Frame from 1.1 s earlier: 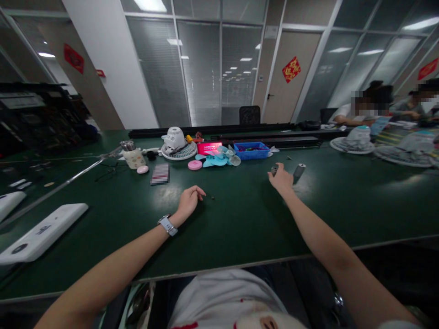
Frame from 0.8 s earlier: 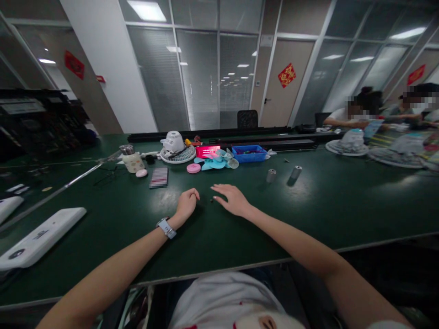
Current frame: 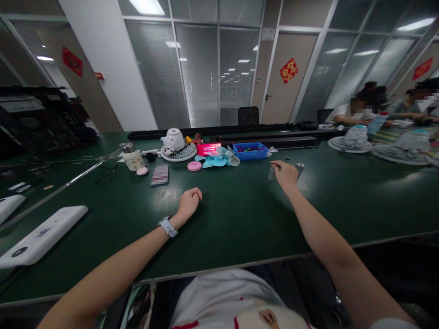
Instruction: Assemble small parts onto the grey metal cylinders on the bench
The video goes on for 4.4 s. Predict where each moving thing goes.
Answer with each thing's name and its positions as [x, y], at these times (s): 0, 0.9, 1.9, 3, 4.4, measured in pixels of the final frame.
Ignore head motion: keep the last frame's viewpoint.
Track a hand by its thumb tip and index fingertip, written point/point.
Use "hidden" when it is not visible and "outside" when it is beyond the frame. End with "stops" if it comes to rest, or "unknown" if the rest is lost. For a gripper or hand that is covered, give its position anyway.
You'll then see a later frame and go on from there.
grey metal cylinder: [272, 173] [277, 169] [216, 200] [275, 172] [275, 172]
small dark screw: [271, 164] hidden hidden [209, 200] [274, 163]
left hand: [195, 196]/[201, 200] [197, 198]/[201, 202] [213, 191]/[214, 190] [205, 189]/[208, 191] [204, 194]/[199, 199]
right hand: [275, 164]/[272, 162] [269, 168]/[273, 163] [210, 209]/[212, 199] [250, 172]/[256, 160] [277, 165]/[274, 162]

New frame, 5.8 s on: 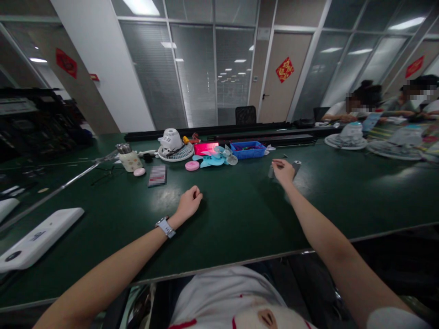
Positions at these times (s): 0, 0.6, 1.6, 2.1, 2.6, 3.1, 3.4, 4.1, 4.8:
grey metal cylinder: [272, 171] [227, 184] [279, 169] [275, 170] [275, 170] [275, 170] [275, 170] [227, 184] [218, 194]
small dark screw: hidden hidden hidden [206, 198] [235, 172] [275, 160] hidden hidden hidden
left hand: [200, 195]/[197, 198] [214, 193]/[214, 183] [209, 196]/[208, 192] [199, 188]/[200, 187] [200, 188]/[201, 189] [201, 189]/[200, 189] [201, 189]/[201, 189] [211, 192]/[211, 184] [211, 188]/[212, 187]
right hand: [273, 163]/[274, 161] [223, 190]/[224, 181] [272, 169]/[279, 167] [217, 195]/[211, 187] [241, 175]/[235, 172] [278, 163]/[276, 160] [279, 164]/[276, 160] [224, 190]/[224, 184] [215, 201]/[214, 192]

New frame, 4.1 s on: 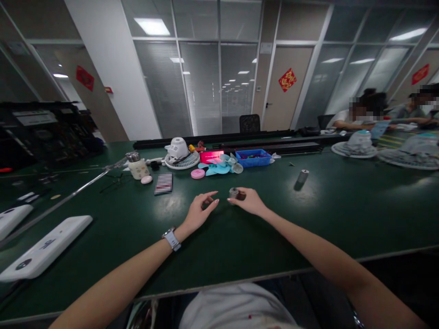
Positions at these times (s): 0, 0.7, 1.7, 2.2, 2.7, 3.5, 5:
grey metal cylinder: [233, 194] [225, 204] [282, 180] [282, 180] [282, 180] [282, 180] [227, 201]
small dark screw: hidden hidden hidden [252, 174] [278, 169] hidden hidden
left hand: [217, 202]/[217, 193] [217, 198]/[218, 197] [201, 197]/[199, 202] [203, 201]/[200, 201] [203, 202]/[202, 201] [203, 202]/[203, 201] [214, 204]/[215, 203]
right hand: [229, 200]/[230, 193] [221, 211]/[219, 201] [215, 213]/[208, 208] [259, 179]/[250, 175] [285, 172]/[277, 169] [284, 172]/[278, 170] [224, 204]/[222, 195]

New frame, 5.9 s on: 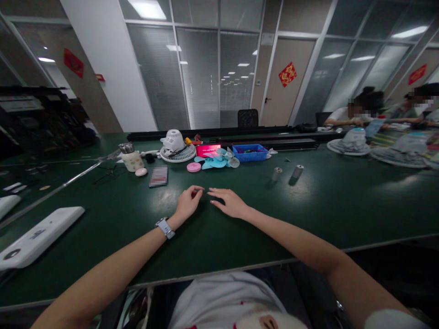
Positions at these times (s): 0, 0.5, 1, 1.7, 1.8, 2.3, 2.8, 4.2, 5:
grey metal cylinder: [276, 174] [276, 174] [276, 174] [256, 174] [229, 184] [216, 199] [281, 171] [279, 176] [279, 176]
small dark screw: [208, 201] [260, 164] hidden hidden hidden hidden hidden hidden hidden
left hand: [201, 191]/[203, 190] [202, 191]/[203, 191] [202, 192]/[203, 191] [210, 193]/[210, 187] [213, 193]/[214, 184] [209, 187]/[211, 186] [211, 199]/[211, 196] [200, 188]/[200, 189] [201, 189]/[201, 190]
right hand: [213, 203]/[206, 196] [263, 168]/[260, 164] [280, 166]/[277, 163] [248, 176]/[251, 172] [226, 190]/[227, 183] [209, 210]/[209, 198] [274, 170]/[279, 169] [281, 167]/[280, 168] [284, 168]/[285, 169]

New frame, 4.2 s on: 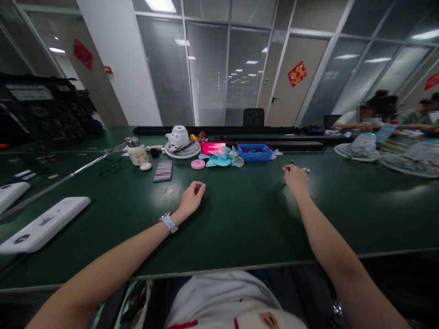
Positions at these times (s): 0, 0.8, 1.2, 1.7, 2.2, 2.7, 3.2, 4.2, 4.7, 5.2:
grey metal cylinder: [284, 177] [284, 177] [284, 177] [230, 188] [220, 198] [288, 172] [287, 177] [287, 177] [289, 175] [221, 194]
small dark screw: hidden hidden hidden hidden hidden hidden [210, 197] [287, 168] hidden hidden
left hand: [204, 185]/[204, 187] [205, 187]/[204, 187] [205, 187]/[204, 187] [218, 194]/[219, 185] [216, 186]/[217, 184] [209, 192]/[210, 189] [202, 185]/[202, 184] [203, 187]/[202, 186] [203, 188]/[202, 186] [218, 192]/[220, 187]
right hand: [286, 169]/[285, 169] [289, 170]/[290, 171] [285, 171]/[289, 172] [226, 191]/[229, 187] [214, 205]/[217, 197] [279, 171]/[285, 172] [227, 190]/[224, 176] [290, 168]/[287, 166] [283, 174]/[290, 170] [214, 201]/[215, 192]

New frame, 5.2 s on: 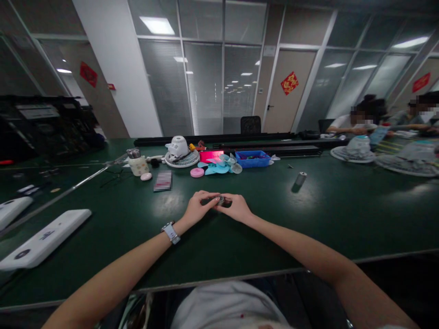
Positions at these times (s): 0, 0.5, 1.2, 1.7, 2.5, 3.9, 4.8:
grey metal cylinder: [220, 201] [236, 190] [282, 180] [282, 180] [282, 180] [224, 203] [285, 179]
small dark screw: hidden hidden [209, 203] [236, 184] hidden hidden [212, 203]
left hand: [217, 199]/[219, 194] [209, 197]/[210, 196] [202, 192]/[203, 193] [203, 193]/[203, 194] [203, 194]/[204, 195] [221, 200]/[222, 197] [204, 194]/[207, 193]
right hand: [214, 208]/[214, 199] [231, 192]/[233, 188] [241, 185]/[243, 176] [238, 184]/[237, 183] [285, 172]/[285, 174] [217, 208]/[218, 201] [278, 179]/[287, 179]

